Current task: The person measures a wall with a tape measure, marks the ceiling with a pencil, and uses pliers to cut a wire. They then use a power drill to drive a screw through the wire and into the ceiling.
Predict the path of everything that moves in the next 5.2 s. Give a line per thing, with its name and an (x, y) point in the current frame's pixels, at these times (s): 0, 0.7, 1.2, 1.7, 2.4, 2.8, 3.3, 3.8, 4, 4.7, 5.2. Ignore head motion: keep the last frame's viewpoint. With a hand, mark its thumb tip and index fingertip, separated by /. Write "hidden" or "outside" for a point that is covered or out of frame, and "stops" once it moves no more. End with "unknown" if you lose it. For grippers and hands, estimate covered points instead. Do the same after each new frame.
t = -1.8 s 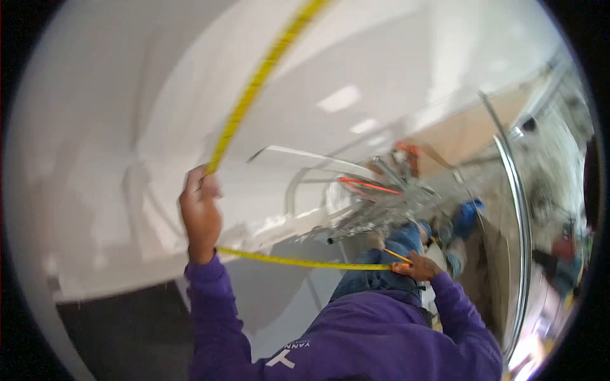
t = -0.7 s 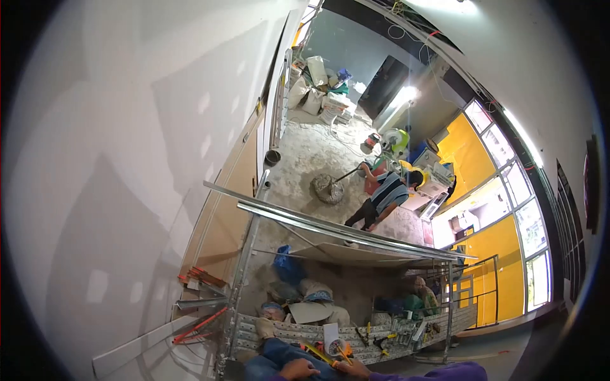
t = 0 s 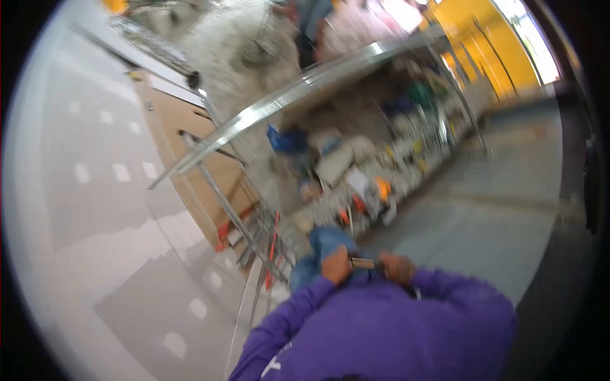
yellow tape measure with orange and black case: (362, 263) (360, 273) (372, 277) (392, 247) (392, 247) (392, 247) (392, 247) (392, 247) (392, 247) hidden hidden
yellow pencil with red eraser: (366, 260) (373, 284) (382, 289) hidden hidden hidden hidden hidden hidden hidden hidden
thin metal wire: hidden hidden hidden hidden hidden (360, 200) (352, 191) (348, 185) (349, 188) (362, 211) (339, 215)
left hand: (347, 259)/(342, 254) (361, 283)/(361, 276) (366, 283)/(361, 275) (321, 272)/(301, 265) (323, 264)/(305, 257) (352, 193)/(350, 194) (342, 164)/(344, 163) (338, 151)/(340, 148) (339, 157)/(341, 154) (343, 187)/(348, 182) (319, 197)/(321, 188)
right hand: (383, 270)/(381, 264) (375, 288)/(377, 285) (391, 286)/(391, 288) (371, 224)/(373, 223) (376, 216)/(374, 217) (364, 207)/(359, 211) (362, 212)/(352, 219) (360, 209)/(352, 219) (361, 213)/(352, 221) (379, 227)/(371, 238) (363, 228)/(359, 237)

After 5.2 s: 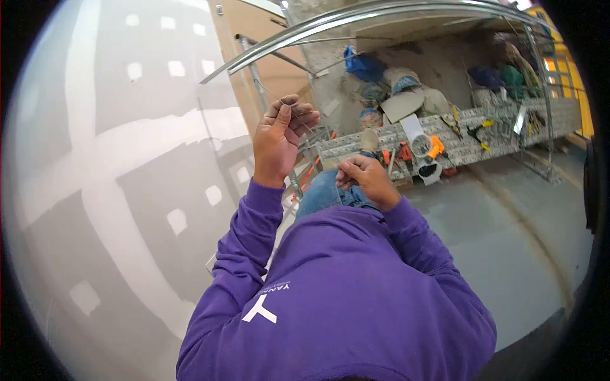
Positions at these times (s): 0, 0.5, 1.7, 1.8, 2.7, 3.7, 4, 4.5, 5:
thin metal wire: (314, 134) (199, 207) outside outside outside stops
left hand: (285, 107)/(294, 99) (156, 240)/(156, 233) outside outside outside outside outside outside outside
right hand: (346, 161)/(340, 169) (245, 181)/(244, 174) outside unknown

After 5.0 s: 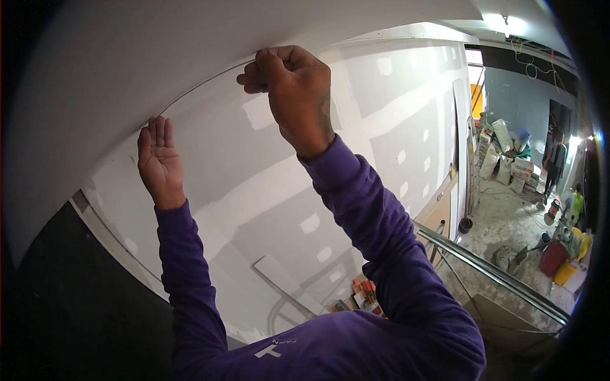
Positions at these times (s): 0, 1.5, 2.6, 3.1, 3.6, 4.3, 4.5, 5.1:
thin metal wire: (205, 82) (203, 84) (201, 91) (197, 87) (207, 84) (240, 69) (246, 67) (240, 68)
left hand: (141, 134)/(147, 125) (141, 136)/(146, 129) (163, 124)/(168, 114) (223, 77)/(229, 74) (179, 104)/(185, 98) (221, 88)/(225, 83) (231, 83)/(238, 73) (228, 83)/(235, 74)
right hand: (262, 51)/(258, 60) (263, 53)/(257, 63) (265, 58)/(258, 68) (266, 58)/(263, 66) (262, 61)/(260, 66) (265, 62)/(259, 62) (262, 60)/(263, 58) (261, 59)/(270, 47)

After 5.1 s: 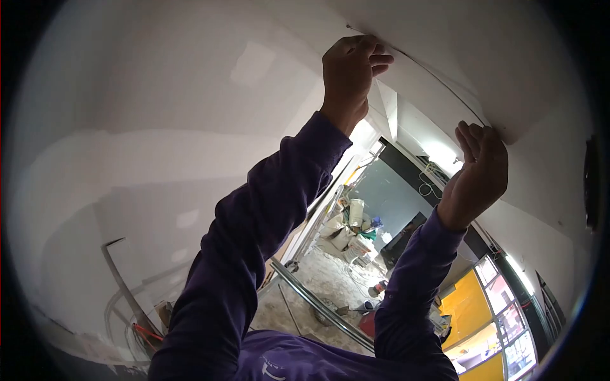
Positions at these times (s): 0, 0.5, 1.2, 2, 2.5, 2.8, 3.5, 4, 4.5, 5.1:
thin metal wire: (427, 70) (441, 79) (446, 84) (449, 84) (450, 83) (446, 86) (440, 81) (443, 82) (444, 82) (447, 85)
left hand: (370, 39)/(375, 41) (408, 59)/(414, 62) (461, 102)/(464, 102) (463, 100)/(467, 103) (464, 97)/(469, 101) (463, 102)/(466, 101) (456, 96)/(458, 96) (460, 100)/(464, 98) (462, 98)/(467, 98) (457, 97)/(457, 99)
right hand: (486, 133)/(483, 127) (494, 135)/(483, 131) (484, 133)/(479, 129) (488, 134)/(485, 128) (489, 131)/(483, 125) (480, 130)/(476, 125) (483, 122)/(476, 121) (475, 126)/(472, 126) (481, 122)/(479, 127) (465, 174)/(471, 175)

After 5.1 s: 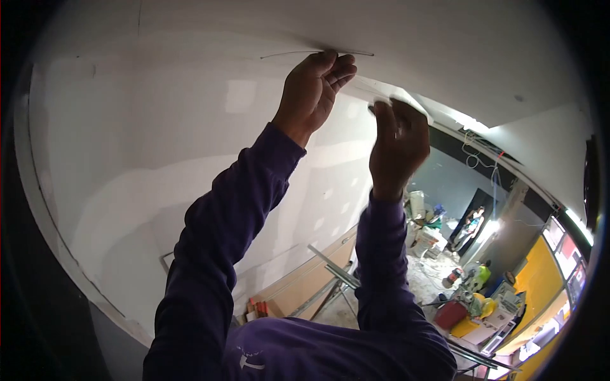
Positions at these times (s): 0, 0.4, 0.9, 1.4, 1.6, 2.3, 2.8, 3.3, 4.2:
yellow pencil with red eraser: hidden hidden hidden (300, 216) (262, 200) (261, 117) (256, 93) stops
thin metal wire: (317, 51) (311, 48) (305, 45) (299, 43) (301, 42) (298, 50) (296, 53) (291, 52) (290, 48)
left hand: (332, 53)/(339, 55) (313, 49)/(320, 59) (309, 51)/(295, 53) (303, 54)/(281, 47) (289, 53)/(277, 51) (276, 52)/(268, 51) (277, 51)/(270, 54) (274, 50)/(269, 52) (278, 53)/(269, 47)
right hand: (374, 111)/(387, 109) (304, 329)/(308, 330) (317, 338)/(318, 339) (313, 229)/(311, 233) (279, 213)/(276, 215) (255, 103)/(257, 98) (260, 70)/(266, 66) stops

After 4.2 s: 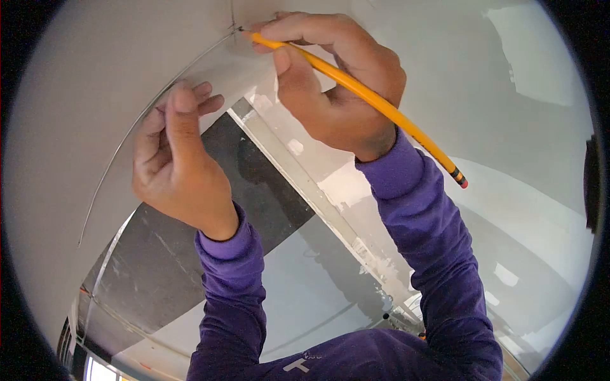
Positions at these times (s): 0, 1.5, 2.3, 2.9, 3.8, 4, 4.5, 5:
yellow pencil with red eraser: (364, 93) (364, 28) (335, 15) (326, 12) (395, 105) (376, 109) (368, 107) (369, 96)
thin metal wire: (141, 114) (132, 131) (134, 118) (132, 125) (140, 113) (142, 112) (145, 110) (147, 107)
left hand: (174, 95)/(179, 90) (88, 253)/(86, 235) (86, 251)/(86, 233) (154, 105)/(172, 90) (157, 98)/(176, 86) stops
right hand: (274, 58)/(276, 35) (258, 33)/(256, 43) (243, 23)/(240, 40) (241, 27)/(245, 40) (310, 65)/(307, 45) (300, 64)/(292, 39) (285, 66)/(285, 37) (289, 61)/(284, 35)

